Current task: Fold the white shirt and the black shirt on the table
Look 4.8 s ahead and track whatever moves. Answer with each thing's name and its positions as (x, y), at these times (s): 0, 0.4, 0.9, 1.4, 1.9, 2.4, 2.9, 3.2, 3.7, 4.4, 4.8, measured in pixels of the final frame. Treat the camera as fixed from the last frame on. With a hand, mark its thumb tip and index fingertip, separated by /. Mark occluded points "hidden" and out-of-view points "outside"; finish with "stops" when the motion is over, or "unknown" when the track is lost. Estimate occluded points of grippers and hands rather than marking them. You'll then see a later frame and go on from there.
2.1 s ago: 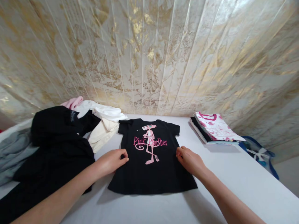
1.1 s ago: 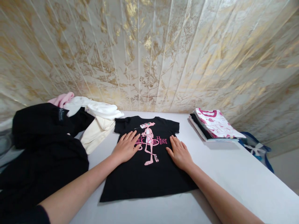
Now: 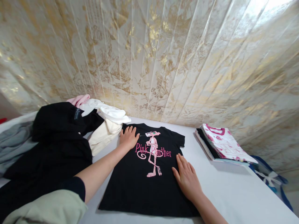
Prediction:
black Pink Panther T-shirt: (152, 164) (154, 170) (153, 168) (156, 171) (157, 171) (155, 171) stops
left hand: (138, 134)/(135, 128) (141, 141)/(139, 134) (134, 135)/(132, 130) (129, 133)/(129, 131) (130, 133)/(129, 133) (128, 130)/(130, 123) (147, 145)/(145, 137) (147, 145)/(146, 136) (170, 173)/(172, 163) (181, 218)/(184, 216) (166, 172)/(166, 157)
right hand: (173, 168)/(176, 156) (171, 152)/(173, 152) (167, 145)/(170, 138) (172, 151)/(175, 144) (173, 151)/(174, 144) (175, 149)/(174, 142) (181, 147)/(182, 142) (186, 149)/(188, 142) (187, 146)/(185, 140) (187, 144)/(189, 140) (186, 147)/(188, 140)

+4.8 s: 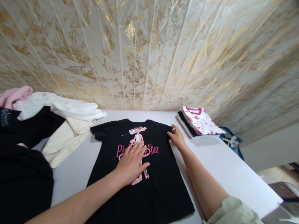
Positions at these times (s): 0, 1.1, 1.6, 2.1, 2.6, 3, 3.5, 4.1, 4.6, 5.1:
right hand: (168, 132)/(170, 125) (157, 138)/(156, 131) (154, 133)/(152, 126) (155, 127)/(157, 122) (157, 123)/(153, 123) (158, 121)/(155, 119) (148, 131)/(152, 124) (147, 133)/(151, 126) (137, 135)/(140, 126) (108, 148)/(109, 136)

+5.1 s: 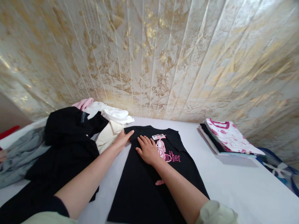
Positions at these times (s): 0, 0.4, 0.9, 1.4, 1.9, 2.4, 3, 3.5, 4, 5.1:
black Pink Panther T-shirt: (158, 170) (158, 170) (158, 169) (158, 168) (158, 168) (157, 167) (157, 168) (159, 168) (159, 158) (161, 159)
left hand: (134, 131)/(133, 132) (133, 131)/(132, 132) (138, 137)/(142, 130) (144, 143)/(145, 139) (138, 139)/(136, 140) (135, 138)/(136, 138) (137, 138)/(140, 135) (149, 146)/(145, 136) (150, 139)/(148, 131) (152, 192)/(160, 172)
right hand: (137, 148)/(138, 138) (138, 143)/(138, 136) (140, 137)/(140, 133) (149, 129)/(146, 125) (151, 131)/(148, 125) (142, 133)/(142, 127) (160, 125)/(157, 122) (170, 148)/(171, 139) (169, 147)/(171, 139) (174, 181)/(168, 166)

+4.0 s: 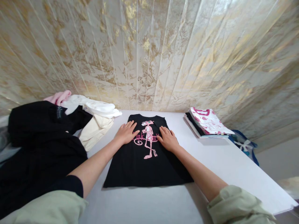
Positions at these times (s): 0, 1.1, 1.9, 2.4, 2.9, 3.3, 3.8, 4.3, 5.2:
left hand: (139, 131)/(136, 123) (141, 177)/(148, 159) (143, 170)/(144, 168) (141, 174)/(142, 177) (140, 163)/(140, 150) (138, 164)/(138, 150) (143, 157)/(142, 148) (154, 130)/(155, 129) (165, 116)/(163, 118)
right hand: (157, 136)/(159, 128) (161, 165)/(155, 152) (160, 168)/(156, 168) (162, 160)/(162, 171) (167, 157)/(166, 145) (169, 157)/(170, 145) (177, 135)/(176, 136) (167, 130)/(171, 132) (169, 132)/(170, 134)

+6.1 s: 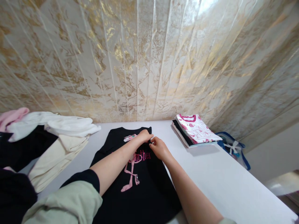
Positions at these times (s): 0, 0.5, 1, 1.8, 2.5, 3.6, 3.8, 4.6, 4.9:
black Pink Panther T-shirt: (131, 171) (127, 171) (122, 172) (122, 171) (124, 172) (119, 174) stops
left hand: (153, 136)/(150, 140) (143, 134)/(142, 136) (135, 137)/(135, 128) (140, 132)/(141, 126) (141, 132)/(142, 124) (130, 168)/(136, 156) (130, 169)/(136, 158) (131, 169)/(135, 158) (132, 191)/(135, 184)
right hand: (151, 146)/(151, 144) (145, 166)/(145, 166) (136, 177)/(135, 170) (132, 183)/(134, 175) (132, 198)/(127, 191) (154, 214)/(145, 206) (150, 213)/(143, 206) outside/(146, 212) outside/(147, 223)

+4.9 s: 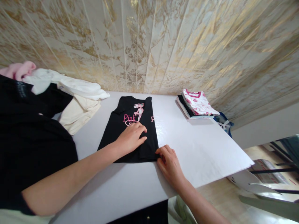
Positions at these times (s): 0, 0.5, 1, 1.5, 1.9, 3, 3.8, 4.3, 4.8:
black Pink Panther T-shirt: (132, 128) (131, 130) (131, 131) (132, 131) (132, 132) (131, 134) (140, 132) stops
left hand: (145, 139)/(147, 135) (138, 158)/(139, 161) (149, 167)/(153, 159) (148, 168)/(153, 159) (112, 127)/(108, 129) (112, 136)/(116, 132) (131, 150)/(140, 145) (128, 157)/(141, 151) (131, 138)/(134, 131)
right hand: (161, 159)/(156, 156) (157, 153)/(159, 162) (149, 135)/(145, 128) (145, 122)/(145, 114) (148, 122)/(146, 116) (113, 112)/(113, 108) (136, 113)/(135, 111) (137, 114)/(136, 113) (147, 109)/(143, 109)

